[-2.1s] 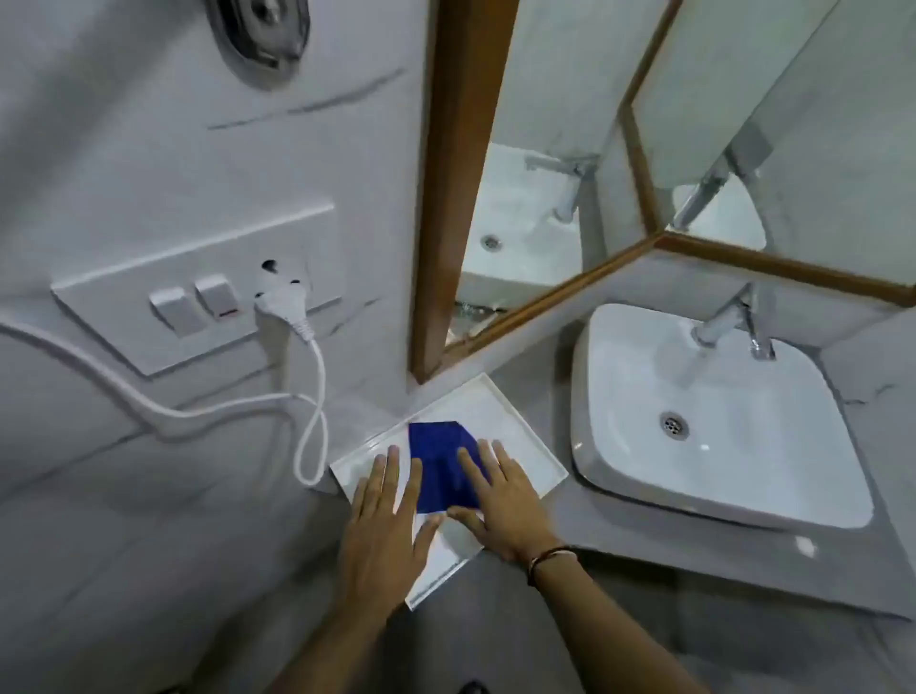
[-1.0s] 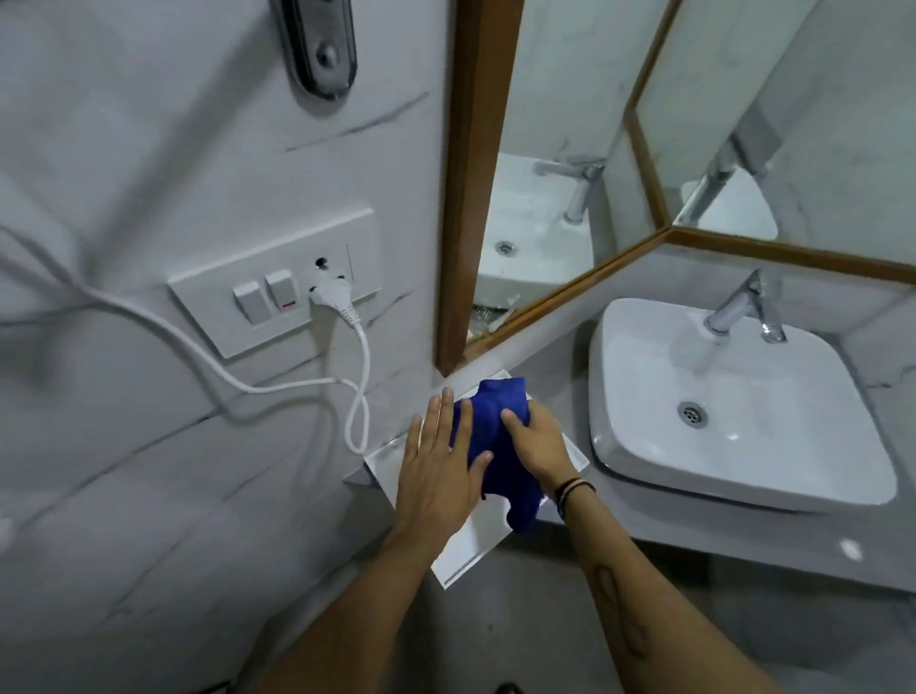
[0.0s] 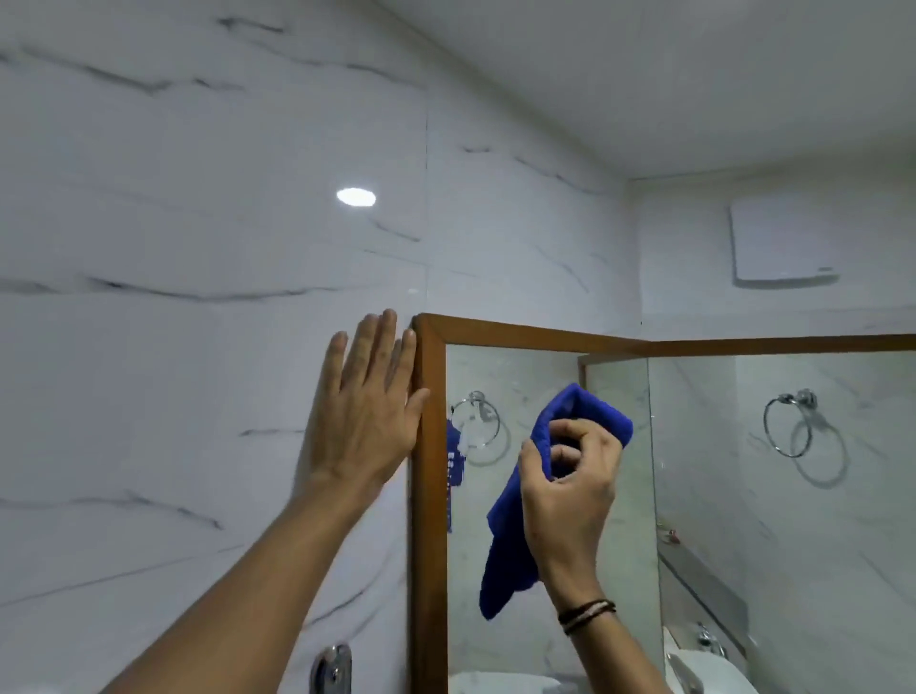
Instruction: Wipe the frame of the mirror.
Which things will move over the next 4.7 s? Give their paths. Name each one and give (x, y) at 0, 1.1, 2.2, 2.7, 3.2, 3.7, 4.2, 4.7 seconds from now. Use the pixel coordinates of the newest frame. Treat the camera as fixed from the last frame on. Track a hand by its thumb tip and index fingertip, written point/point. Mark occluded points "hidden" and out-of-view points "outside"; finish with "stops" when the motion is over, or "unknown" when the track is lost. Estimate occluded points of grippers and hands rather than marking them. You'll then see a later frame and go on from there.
blue cloth: (537, 486) (531, 422) (491, 447) (496, 548) (495, 607) (493, 548) (489, 495) (492, 611)
left hand: (427, 387)/(399, 322) (428, 371)/(407, 310) (424, 394)/(404, 338) (426, 400)/(406, 342) (428, 466)/(405, 410) (431, 492)/(406, 438) (428, 508)/(405, 459) (432, 658)/(407, 614)
right hand: (524, 443)/(545, 427) (533, 386)/(560, 372) (450, 445)/(465, 393) (450, 546)/(466, 491) (451, 624)/(472, 562) (457, 563)/(472, 506) (452, 503)/(474, 453) (455, 621)/(468, 560)

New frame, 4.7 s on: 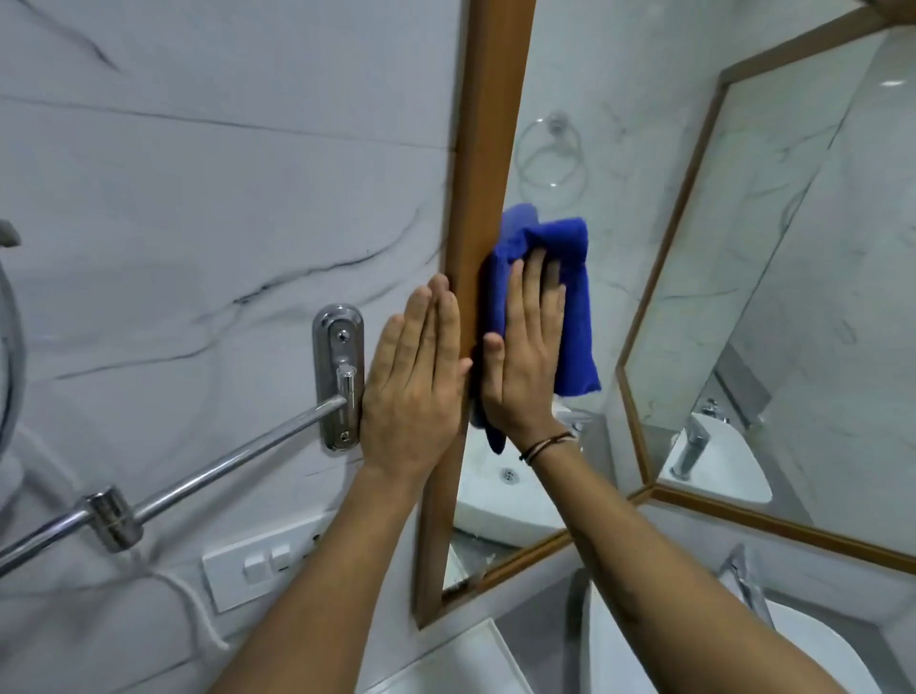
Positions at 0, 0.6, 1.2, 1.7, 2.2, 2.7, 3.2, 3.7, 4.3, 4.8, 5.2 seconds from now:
blue cloth: (544, 315) (534, 334) (515, 400) (482, 544) (500, 550) (490, 555) (475, 572) (456, 592) (490, 511) (528, 386) (614, 34)
left hand: (461, 348)/(436, 292) (457, 377)/(433, 323) (461, 388)/(435, 340) (457, 472)/(422, 429) (449, 467)/(420, 436) (448, 469)/(419, 436) (449, 470)/(419, 436) (447, 470)/(420, 435) (450, 436)/(430, 387) (465, 300)/(443, 222) outside
right hand: (495, 316)/(525, 250) (489, 354)/(517, 294) (479, 405)/(508, 356) (439, 572)/(479, 531) (531, 534)/(514, 520) (504, 534)/(507, 541) (484, 554)/(520, 558) (432, 609)/(473, 568) (454, 525)/(483, 479) (474, 392)/(501, 338) (537, 14)/outside

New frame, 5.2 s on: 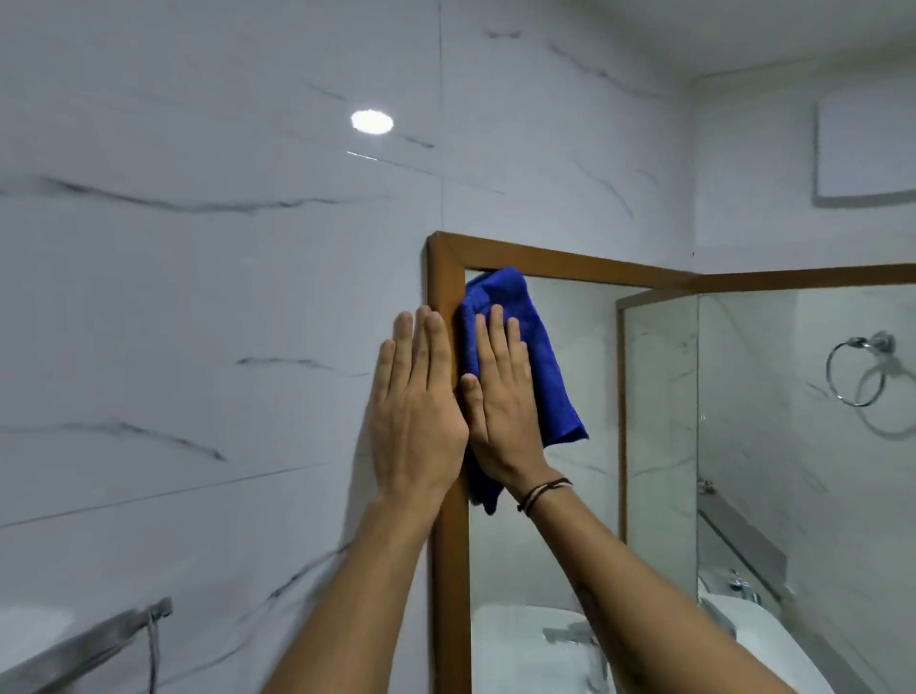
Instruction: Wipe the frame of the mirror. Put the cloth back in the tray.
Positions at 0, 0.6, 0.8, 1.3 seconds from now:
blue cloth: (515, 369) (515, 522) (518, 602) outside
left hand: (439, 372)/(424, 308) (447, 451)/(425, 392) (456, 531)/(427, 470) outside
right hand: (468, 367)/(486, 315) (471, 542)/(486, 486) (480, 633)/(492, 570) outside

